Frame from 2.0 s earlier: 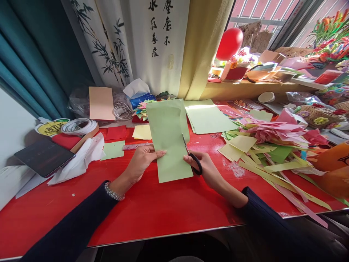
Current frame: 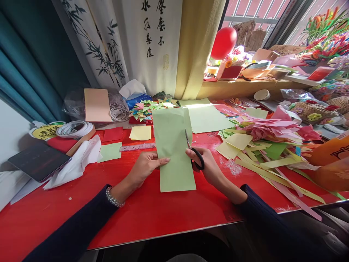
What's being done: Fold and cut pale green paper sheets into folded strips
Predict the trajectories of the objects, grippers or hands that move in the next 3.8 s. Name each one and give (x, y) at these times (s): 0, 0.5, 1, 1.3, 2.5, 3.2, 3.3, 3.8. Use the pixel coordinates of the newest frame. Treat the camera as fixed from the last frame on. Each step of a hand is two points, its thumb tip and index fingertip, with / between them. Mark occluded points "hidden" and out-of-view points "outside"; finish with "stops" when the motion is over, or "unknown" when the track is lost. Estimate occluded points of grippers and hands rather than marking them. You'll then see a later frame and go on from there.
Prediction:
black-handled scissors: (193, 152) (194, 151) (196, 149) (197, 149) (202, 144) (204, 143) (203, 143) (218, 132)
folded pale green paper strip: (173, 150) (176, 152) (177, 154) (178, 156) (182, 163) (185, 168) (185, 168) (162, 143)
left hand: (171, 158)/(174, 155) (174, 161)/(176, 158) (175, 162)/(177, 161) (176, 164)/(178, 163) (180, 170)/(182, 168) (181, 173)/(183, 173) (182, 173)/(183, 172) (159, 152)/(161, 148)
right hand: (185, 151)/(195, 161) (186, 150)/(196, 160) (188, 150)/(199, 158) (188, 149)/(200, 158) (194, 144)/(204, 155) (196, 142)/(207, 154) (195, 143)/(206, 154) (209, 132)/(204, 131)

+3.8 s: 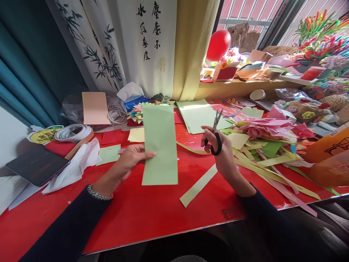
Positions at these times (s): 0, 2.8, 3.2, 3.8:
black-handled scissors: (214, 132) (153, 188) stops
folded pale green paper strip: (160, 145) (131, 136) (150, 144) (150, 148)
left hand: (158, 153)/(159, 150) (124, 141)/(128, 138) unknown
right hand: (205, 133)/(201, 132) (189, 132)/(201, 74) (166, 144)/(166, 142) (174, 145)/(171, 138)

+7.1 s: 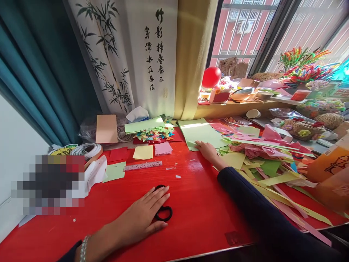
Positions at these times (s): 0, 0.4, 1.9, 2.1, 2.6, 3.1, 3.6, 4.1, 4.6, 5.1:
black-handled scissors: (160, 209) (138, 210) (117, 209) (117, 209) (117, 209) (117, 209) (117, 209) (117, 209) (117, 209) hidden
large pale green paper sheet: (195, 135) (193, 135) hidden (198, 216) (192, 205) (175, 191) (177, 192) (176, 198) (185, 181) (187, 172)
left hand: (165, 225)/(172, 196) (137, 221)/(148, 201) (166, 200)/(168, 184) (165, 176)/(163, 169) (166, 178)/(162, 185) (154, 168)/(150, 170) (136, 256)/(153, 216) (138, 239)/(152, 238) (176, 170)/(175, 175) (183, 162)/(183, 165)

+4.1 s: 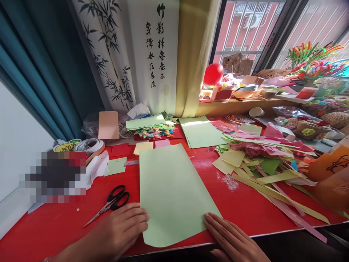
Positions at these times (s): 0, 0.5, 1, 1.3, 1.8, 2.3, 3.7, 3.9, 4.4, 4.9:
large pale green paper sheet: (172, 191) (180, 176) (181, 169) (182, 167) (181, 167) (181, 167) (182, 169) stops
left hand: (136, 228)/(149, 227) (174, 165)/(173, 170) (182, 158)/(182, 161) (184, 158)/(183, 160) stops
right hand: (213, 248)/(205, 223) (223, 235)/(212, 216) (221, 213)/(210, 199) (216, 208)/(206, 195) (215, 211)/(205, 195) (215, 210)/(205, 195) (217, 223)/(208, 206) (217, 222)/(209, 206) (217, 223)/(209, 208) (218, 224)/(209, 211)

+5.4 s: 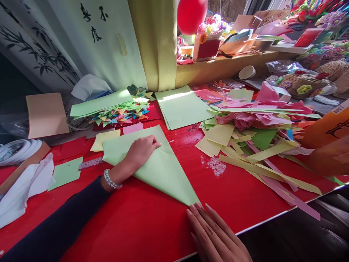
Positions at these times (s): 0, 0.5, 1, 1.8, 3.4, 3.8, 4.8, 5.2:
large pale green paper sheet: (155, 165) (156, 166) (155, 161) (153, 164) (151, 189) (103, 148) (124, 249) (121, 256)
left hand: (160, 143)/(157, 146) (159, 144)/(156, 142) (197, 238)/(197, 211) (146, 201)/(151, 183) outside outside (113, 160)/(115, 161) (114, 165)/(112, 169)
right hand: (198, 232)/(188, 216) (198, 232)/(188, 216) (204, 226)/(192, 215) (204, 228)/(193, 213) unknown

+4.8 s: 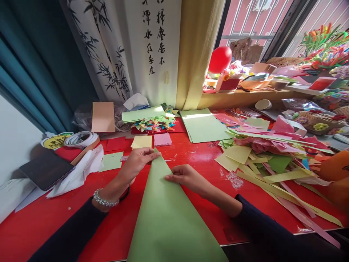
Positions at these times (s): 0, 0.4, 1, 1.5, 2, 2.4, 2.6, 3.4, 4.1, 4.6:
large pale green paper sheet: (168, 218) (166, 222) (166, 225) (166, 225) (166, 225) (165, 225) (166, 226) (166, 225) stops
left hand: (162, 154)/(161, 156) (163, 158)/(159, 161) (162, 158)/(158, 162) (161, 156)/(157, 161) (162, 157)/(156, 161) (158, 153)/(160, 155) (160, 155)/(159, 156) (164, 160)/(162, 161) (163, 159)/(160, 162) (163, 158)/(157, 162)
right hand: (165, 178)/(177, 182) (163, 181)/(172, 187) (163, 185)/(179, 187) (163, 186)/(177, 188) (163, 186)/(178, 187) (163, 186)/(176, 189) (163, 186)/(177, 188) (165, 174)/(169, 184) (164, 181)/(168, 188) (164, 180)/(169, 188)

